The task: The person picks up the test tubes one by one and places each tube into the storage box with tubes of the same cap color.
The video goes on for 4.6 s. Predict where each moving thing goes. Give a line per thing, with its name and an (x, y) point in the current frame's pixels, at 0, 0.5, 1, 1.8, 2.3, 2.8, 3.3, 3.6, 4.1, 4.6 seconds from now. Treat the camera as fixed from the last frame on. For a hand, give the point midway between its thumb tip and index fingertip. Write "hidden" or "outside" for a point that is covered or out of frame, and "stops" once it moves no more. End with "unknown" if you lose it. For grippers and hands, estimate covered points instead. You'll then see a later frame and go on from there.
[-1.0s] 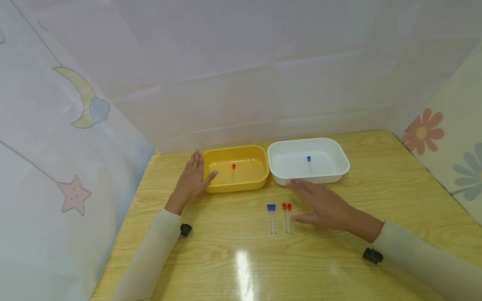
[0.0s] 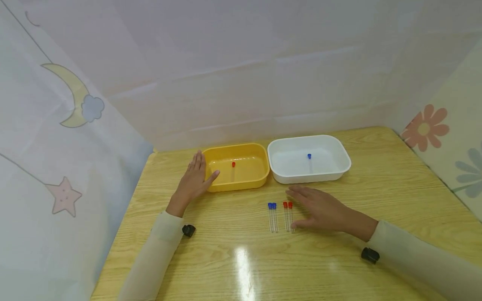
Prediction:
red-capped test tube: (291, 217) (291, 217) (291, 217) (291, 216) (291, 214) (287, 209) (283, 207) (279, 206) (274, 203) (268, 198)
right hand: (295, 210) (296, 213) (296, 215) (296, 216) (295, 211) (292, 210) (288, 207) (284, 206) (279, 203) (270, 197)

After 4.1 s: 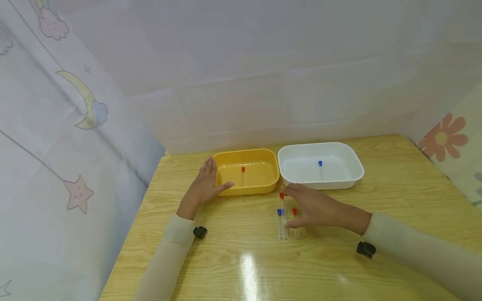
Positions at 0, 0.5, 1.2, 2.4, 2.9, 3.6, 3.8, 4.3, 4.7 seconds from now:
red-capped test tube: (283, 209) (277, 204) (272, 192) (267, 173) (265, 172) (261, 172) (260, 170) (257, 171) (255, 171)
right hand: (288, 209) (279, 203) (275, 193) (270, 175) (269, 172) (264, 173) (262, 172) (261, 172) (259, 173)

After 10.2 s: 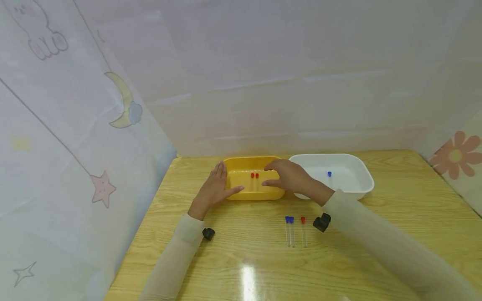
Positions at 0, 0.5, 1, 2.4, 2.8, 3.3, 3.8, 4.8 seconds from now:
right hand: (269, 179) (274, 186) (280, 195) (298, 214) (303, 222) (306, 228) (310, 233) (308, 235)

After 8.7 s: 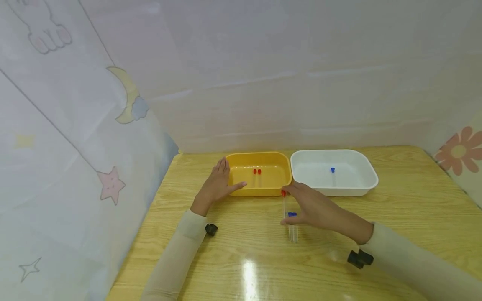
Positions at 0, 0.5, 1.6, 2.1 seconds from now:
red-capped test tube: (285, 207) (281, 199) (273, 184) (270, 178)
right hand: (286, 206) (283, 200) (275, 185) (272, 179)

